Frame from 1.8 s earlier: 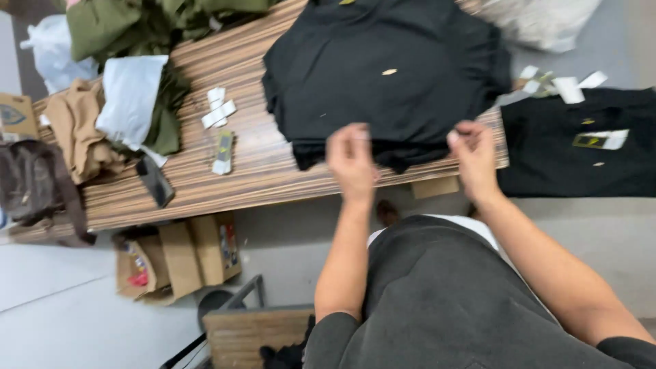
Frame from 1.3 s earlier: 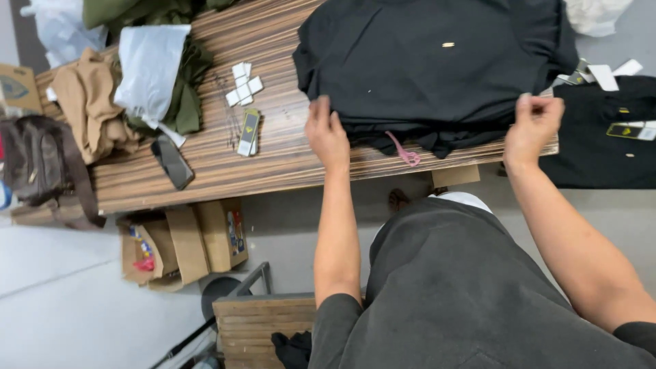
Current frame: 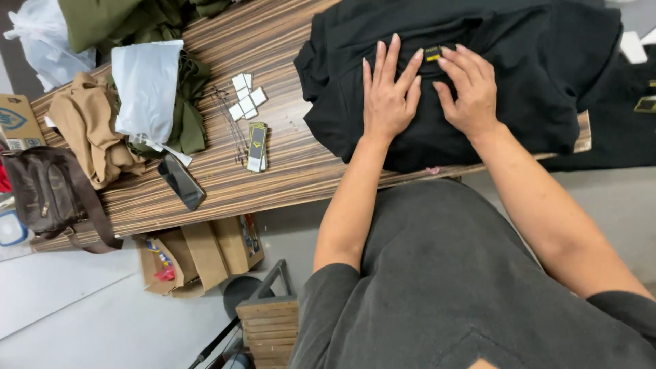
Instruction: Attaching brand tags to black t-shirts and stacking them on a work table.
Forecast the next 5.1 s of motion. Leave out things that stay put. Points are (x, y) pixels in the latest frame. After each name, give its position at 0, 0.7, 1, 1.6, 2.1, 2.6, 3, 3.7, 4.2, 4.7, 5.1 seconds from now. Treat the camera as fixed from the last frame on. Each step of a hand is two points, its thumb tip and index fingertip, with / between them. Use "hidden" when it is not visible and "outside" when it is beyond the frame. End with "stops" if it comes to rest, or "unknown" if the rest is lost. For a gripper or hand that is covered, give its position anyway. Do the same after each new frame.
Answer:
tag with three white stickers: (247, 104) (247, 104) (247, 104) (247, 104) (247, 104) (247, 104) (247, 104) (244, 104) (281, 126) (316, 133) (327, 144)
left hand: (419, 82)/(421, 56) (418, 84)/(421, 62) (418, 85)/(418, 62) (416, 85)/(423, 66) (419, 87)/(424, 67) (250, 141)/(243, 138) (247, 103)/(225, 111) (224, 107)/(227, 107) (216, 118)/(225, 122) (272, 148)/(255, 145) (260, 146)/(254, 148)
right hand: (437, 84)/(439, 63) (436, 84)/(435, 66) (436, 85)/(434, 66) (436, 86)/(433, 67) (434, 90)/(432, 70) (434, 90)/(431, 71) (431, 88)/(430, 71) (334, 140)/(328, 139) (281, 125)/(284, 123) (310, 137)/(313, 131) (323, 149)/(325, 142)

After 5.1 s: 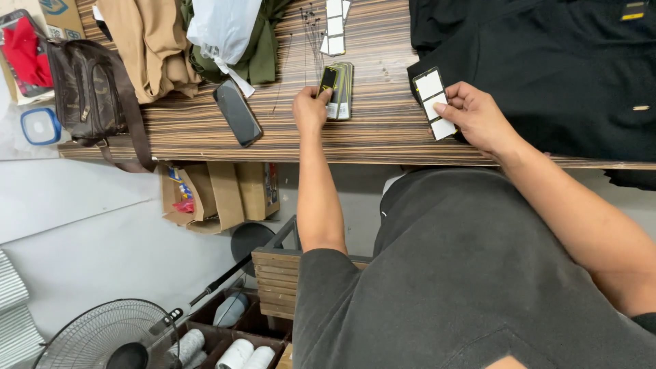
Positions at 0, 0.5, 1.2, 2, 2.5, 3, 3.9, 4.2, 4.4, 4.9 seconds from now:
tag with three white stickers: (435, 104) (470, 101) hidden hidden hidden hidden hidden hidden hidden hidden
black and yellow brand tag: (327, 85) (397, 93) (488, 106) (504, 93) (534, 99) (558, 116) (564, 122) (569, 125) (573, 127) (590, 133)
thin black tag string: (283, 74) (283, 74) hidden hidden (397, 77) (531, 81) (573, 84) (580, 88) (582, 95) (585, 93)
left hand: (331, 91)/(323, 92) (391, 92)/(385, 86) (480, 109)/(473, 107) (278, 103)/(275, 106) (394, 88)/(395, 71) (528, 82)/(521, 74) (574, 89)/(580, 84) (577, 95)/(589, 90) (590, 96)/(595, 89) (583, 101)/(595, 93)
right hand: (434, 108)/(435, 100) (464, 99)/(467, 94) (496, 100)/(493, 85) (507, 83)/(510, 76) (526, 93)/(529, 83) (550, 113)/(551, 105) (555, 118)/(556, 109) (555, 119)/(556, 110) (558, 119)/(559, 109) (595, 87)/(574, 94)

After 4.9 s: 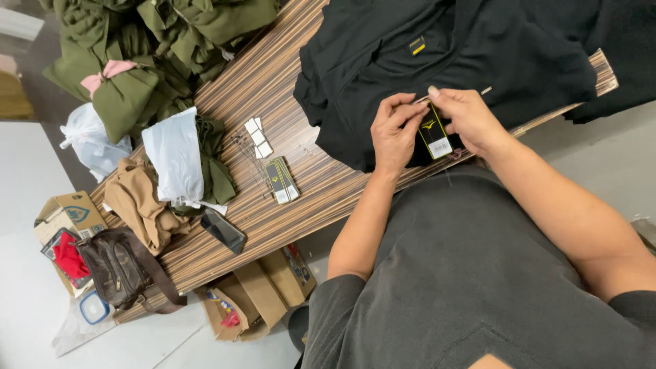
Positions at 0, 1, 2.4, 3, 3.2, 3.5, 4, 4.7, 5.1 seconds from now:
black and yellow brand tag: (434, 130) (427, 109) (446, 91) stops
thin black tag string: (426, 99) (416, 85) (418, 54) (415, 51) (417, 49) (418, 47) (414, 51) (416, 53) (420, 50)
left hand: (421, 108)/(421, 101) (413, 102)/(410, 91) (404, 59)/(406, 65) (404, 54)/(404, 62) (407, 49)/(405, 59) (408, 46)/(407, 57) (406, 56)/(408, 62) (410, 61)/(414, 63) (410, 60)/(411, 53)
right hand: (426, 93)/(420, 104) (426, 72)/(427, 71) (434, 37)/(439, 45) (426, 38)/(433, 43) (426, 36)/(432, 43) (424, 36)/(433, 43) (420, 39)/(431, 44) (424, 36)/(436, 44) (427, 39)/(435, 45)

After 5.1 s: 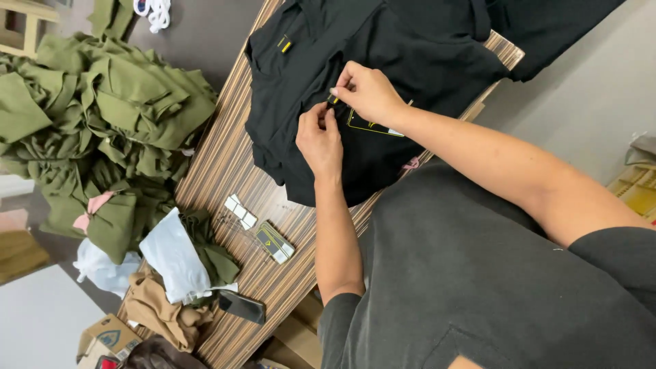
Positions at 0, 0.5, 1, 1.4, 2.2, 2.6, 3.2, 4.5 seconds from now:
black t-shirt: (390, 97) (381, 104) stops
left hand: (328, 111)/(326, 105) (323, 117)/(325, 118) (324, 123)/(325, 124) (323, 126)/(331, 127) (330, 124)/(335, 127) (330, 120)/(335, 129) (330, 108)/(332, 120) (326, 86)/(330, 90)

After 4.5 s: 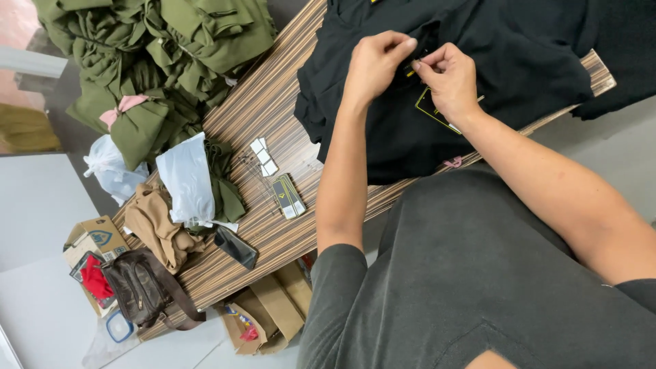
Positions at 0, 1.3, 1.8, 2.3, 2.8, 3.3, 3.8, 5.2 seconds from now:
black and yellow brand tag: (437, 110) (436, 108) (450, 111) (450, 111) (450, 111) (450, 111) (450, 111) (450, 122)
thin black tag string: (415, 53) (422, 60) (428, 59) (428, 63) (428, 62) (428, 64) (429, 69) hidden
left hand: (411, 44)/(410, 51) (422, 53)/(425, 60) (421, 47)/(428, 58) (421, 50)/(428, 61) (422, 52)/(429, 61) (424, 54)/(428, 63) (425, 64)/(426, 69) (362, 188)/(364, 191)
right hand: (413, 62)/(426, 68) (417, 63)/(427, 69) (427, 63)/(433, 68) (424, 67)/(435, 71) (424, 67)/(435, 71) (425, 66)/(434, 71) (427, 68)/(433, 70) (618, 93)/(615, 97)

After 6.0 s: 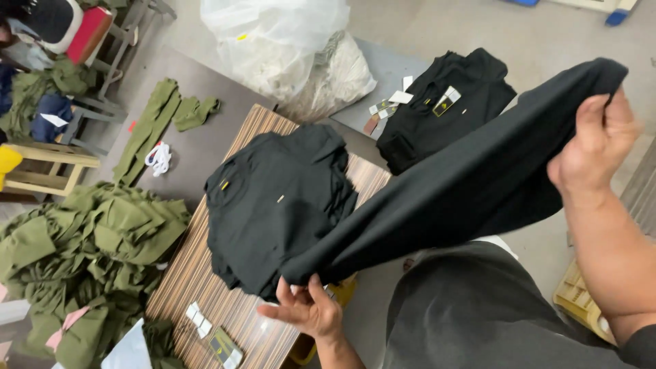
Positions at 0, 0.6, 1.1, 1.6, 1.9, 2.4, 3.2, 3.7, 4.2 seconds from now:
black t-shirt: (472, 179) (400, 52) (450, 116) (450, 116) (450, 116) (450, 116) (441, 105) (436, 114) (436, 114)
left hand: (310, 282)/(260, 312) (331, 86)/(288, 91) (451, 187)/(422, 180) (415, 207)/(411, 202) (406, 209)/(404, 203) (428, 153)/(411, 149) (391, 122)/(382, 119) (462, 161)/(455, 163) (266, 267)/(260, 265)

